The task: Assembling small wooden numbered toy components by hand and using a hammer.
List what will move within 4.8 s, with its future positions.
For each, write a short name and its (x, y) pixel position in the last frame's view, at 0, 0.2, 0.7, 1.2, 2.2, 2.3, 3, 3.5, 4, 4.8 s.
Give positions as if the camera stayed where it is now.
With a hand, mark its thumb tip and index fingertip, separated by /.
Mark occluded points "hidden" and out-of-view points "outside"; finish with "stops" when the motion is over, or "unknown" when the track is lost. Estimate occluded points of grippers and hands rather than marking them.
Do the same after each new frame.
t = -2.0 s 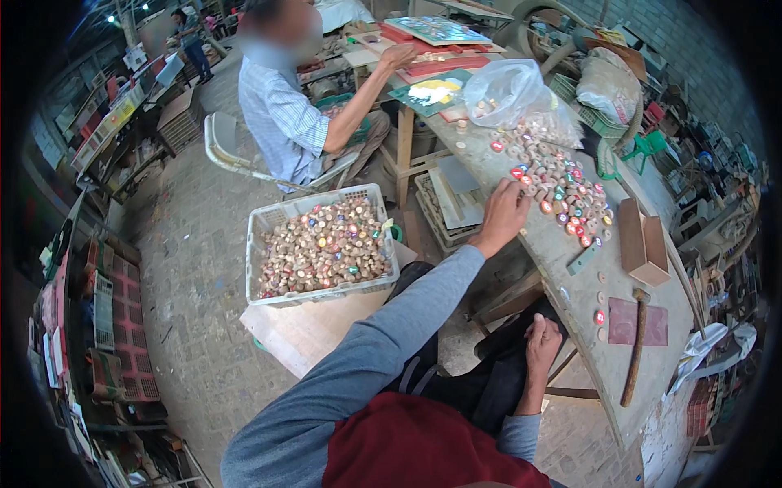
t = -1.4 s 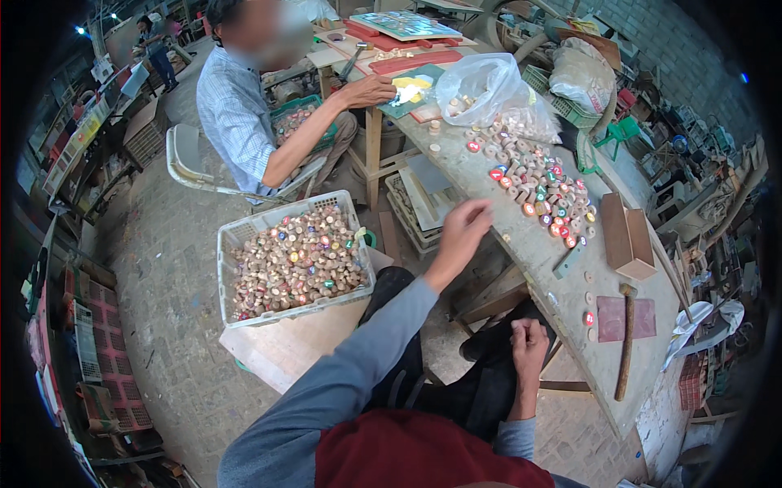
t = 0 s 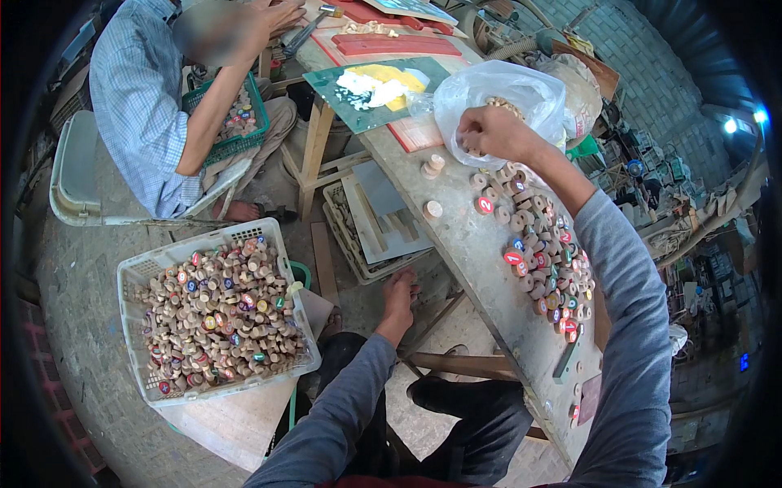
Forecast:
round-headed wooden peg: (470, 142) (481, 109) (380, 58) (354, 63) (550, 119) (636, 257) (612, 463) (603, 442) (606, 419) (583, 358)
wooden disc with hole: hidden hidden hidden hidden hidden hidden (579, 448) (463, 316) (448, 374) (425, 443)
left hand: (410, 272)/(413, 270) (412, 272)/(414, 269) (413, 274)/(416, 269) (417, 273)/(419, 269) (381, 262)/(382, 250) (362, 251)/(364, 235) (571, 461)/(584, 430) (483, 320)/(481, 300) (492, 298)/(488, 278) (422, 446)/(430, 429)
right hand: (470, 140)/(464, 133) (485, 109)/(478, 100) (381, 62)/(376, 54) (357, 61)/(350, 57) (583, 117)/(544, 99) (646, 251)/(621, 218) (596, 468)/(622, 448) (591, 441)/(598, 433) (595, 420)/(601, 412) (574, 365)/(578, 357)

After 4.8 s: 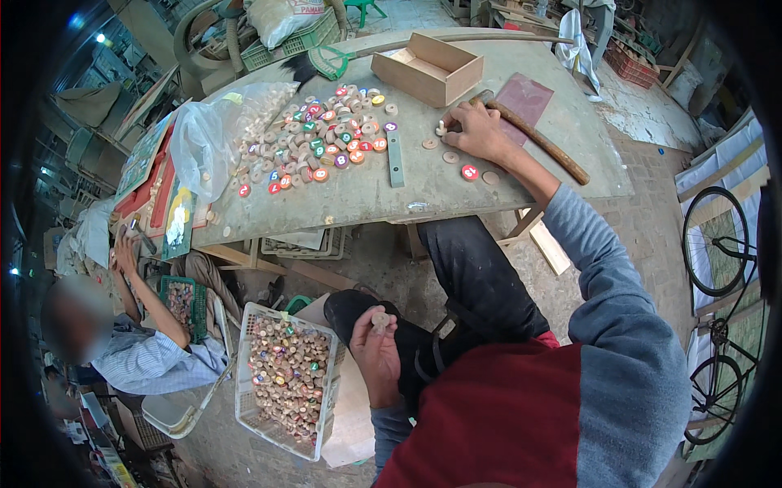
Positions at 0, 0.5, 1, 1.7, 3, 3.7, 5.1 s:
wooden disc with hole: (381, 321) (373, 315) (371, 308) (383, 310) (343, 320) hidden (266, 320)
left hand: (380, 324)/(374, 309) (369, 321)/(364, 302) (365, 319)/(361, 296) (376, 319)/(372, 298) (334, 332)/(331, 309) (347, 303)/(340, 300) (266, 329)/(264, 316)
right hand: (448, 139)/(449, 129) (479, 124)/(476, 113) (489, 157)/(482, 147) (496, 172)/(490, 157) (419, 136)/(413, 127) (177, 204)/(176, 208) (178, 230)/(171, 224)

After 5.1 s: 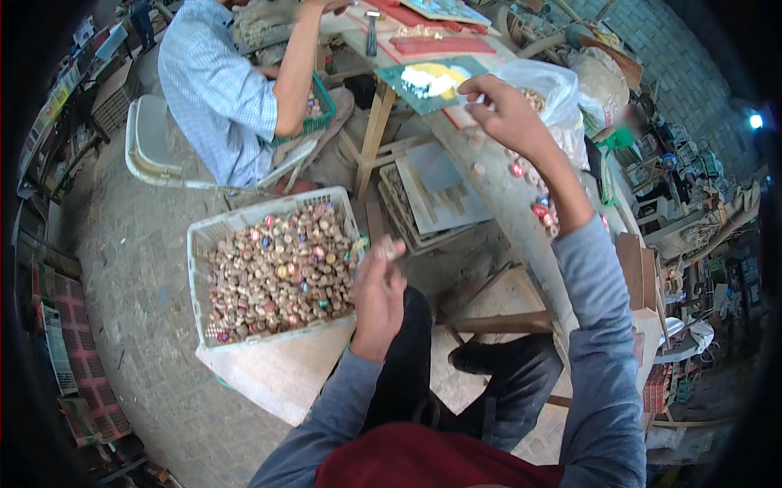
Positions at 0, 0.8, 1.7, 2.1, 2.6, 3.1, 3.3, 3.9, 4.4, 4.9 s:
wooden disc with hole: (389, 249) hidden hidden (405, 279) (538, 351) (560, 355) (562, 353) (564, 343) (574, 364) (563, 358)
left hand: (380, 255)/(388, 242) (405, 308)/(412, 302) (400, 304)/(409, 299) (390, 286)/(405, 259) (524, 360)/(535, 328) (556, 357)/(563, 333) (558, 355)/(565, 332) (559, 349)/(562, 323) (567, 377)/(571, 348) (556, 370)/(556, 347)
right hand: (469, 103)/(466, 87) (407, 105)/(412, 67) (418, 102)/(432, 68) (520, 220)/(491, 162) (554, 380)/(568, 348) (576, 379)/(588, 356) (575, 381)/(590, 360) (568, 389)/(584, 372) (574, 392)/(595, 360) (567, 399)/(584, 372)

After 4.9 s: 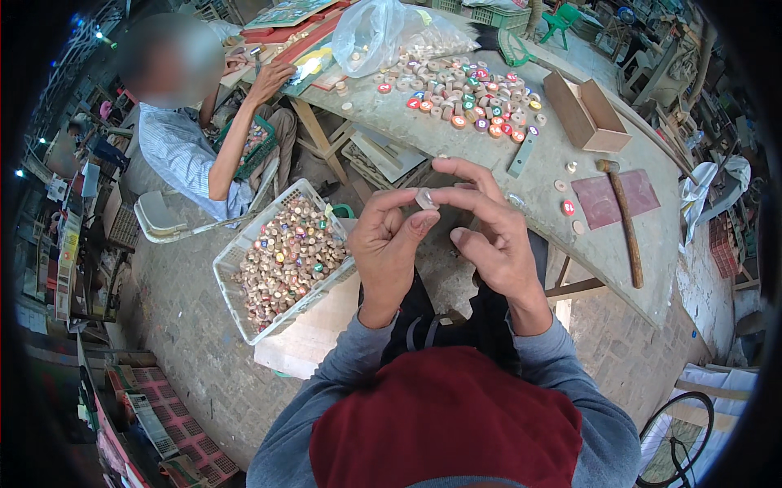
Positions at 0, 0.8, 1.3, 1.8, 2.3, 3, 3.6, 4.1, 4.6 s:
wooden disc with hole: (426, 199) (416, 208) (420, 207) (416, 206) (415, 209) (411, 227) (395, 210) (409, 209) (420, 219)
wooden disc with hole: hidden hidden hidden hidden hidden hidden (406, 248) (418, 245) (455, 216)
left hand: (426, 213)/(410, 191) (406, 219)/(404, 197) (402, 215)/(409, 195) (412, 220)/(402, 195) (407, 218)/(398, 202) (395, 228)/(410, 217) (384, 214)/(401, 197) (391, 215)/(410, 196) (411, 229)/(411, 204)
right hand: (462, 240)/(435, 198) (474, 236)/(445, 210) (472, 232)/(444, 201) (464, 238)/(433, 206) (471, 239)/(446, 215) (513, 229)/(497, 201) (490, 237)/(485, 231) (425, 258)/(428, 232) (472, 216)/(461, 209)

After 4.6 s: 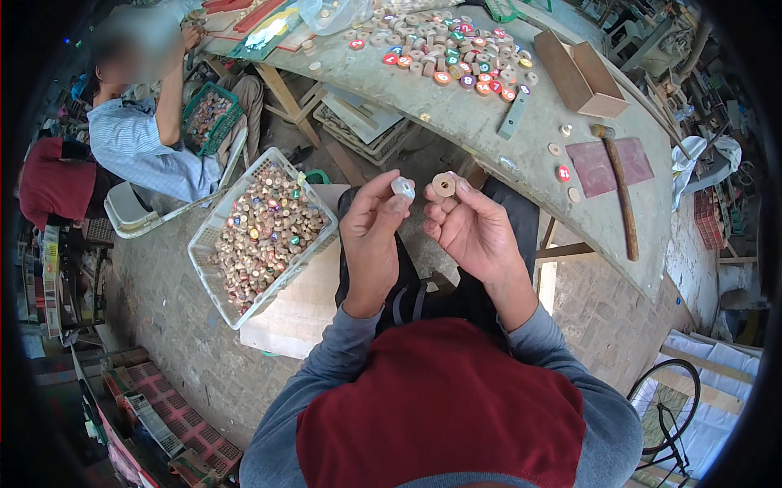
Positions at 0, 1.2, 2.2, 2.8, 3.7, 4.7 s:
round-headed wooden peg: (566, 129) (566, 129) (566, 129) (562, 131) (475, 210) (445, 222)
wooden disc with hole: (403, 188) (422, 204) (411, 204) (413, 215) (411, 218) (417, 221)
wooden disc with hole: (444, 184) (429, 201) (417, 201) (417, 212) (418, 218) (424, 221)
left hand: (393, 200)/(393, 171) (421, 219)/(415, 188) (408, 217)/(406, 187) (400, 220)/(406, 190) (406, 232)/(408, 194) (418, 236)/(416, 201)
right hand: (463, 184)/(449, 175) (438, 219)/(451, 177) (464, 215)/(479, 174) (562, 138)/(573, 129) (475, 227)/(474, 183) (450, 237)/(444, 209)

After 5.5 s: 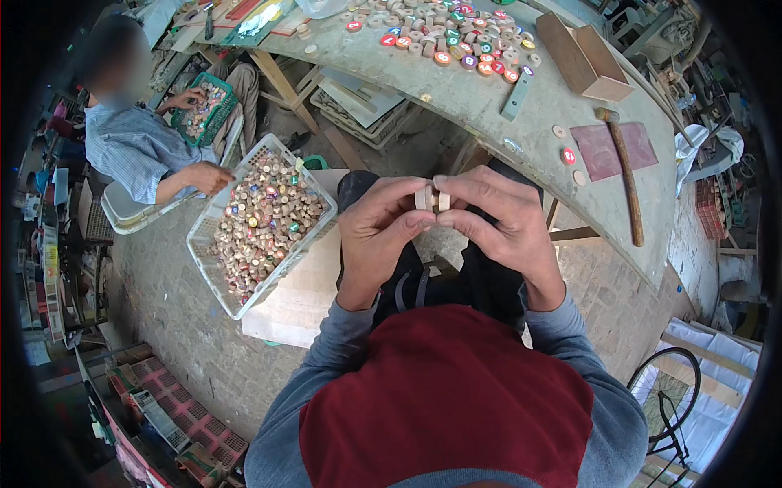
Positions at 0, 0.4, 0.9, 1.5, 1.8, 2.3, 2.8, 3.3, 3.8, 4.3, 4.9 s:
wooden-handled hammer: (628, 174) (628, 174) (628, 174) (646, 166) (642, 177) (595, 178) (593, 178) (591, 181) (629, 165) (617, 153) (623, 151)
round-headed wooden peg: (442, 201) (515, 153) (555, 141) (550, 142) (550, 143) hidden hidden hidden (539, 110) (444, 92) (349, 140)
wooden disc with hole: (420, 199) (490, 158) (536, 146) (534, 147) (536, 148) hidden hidden hidden hidden hidden hidden
wooden disc with hole: (428, 199) (496, 156) (538, 144) (536, 145) (538, 146) hidden hidden hidden hidden hidden hidden
left hand: (425, 215)/(419, 176) (494, 169)/(490, 140) (543, 158)/(537, 141) (536, 159)/(532, 116) (539, 158)/(533, 116) (537, 157)/(530, 112) (539, 158)/(531, 112) (540, 157)/(534, 115) (535, 132)/(501, 78) (440, 115)/(422, 71) (354, 157)/(345, 126)
right hand: (449, 219)/(443, 180) (624, 170)/(625, 155) (615, 198)/(625, 183) (641, 203)/(650, 205) (634, 230)/(644, 214) (611, 232)/(618, 204) (613, 229)/(621, 201) (612, 233)/(620, 204) (629, 215)/(636, 203) (628, 193)/(637, 178) (625, 180)/(633, 171)

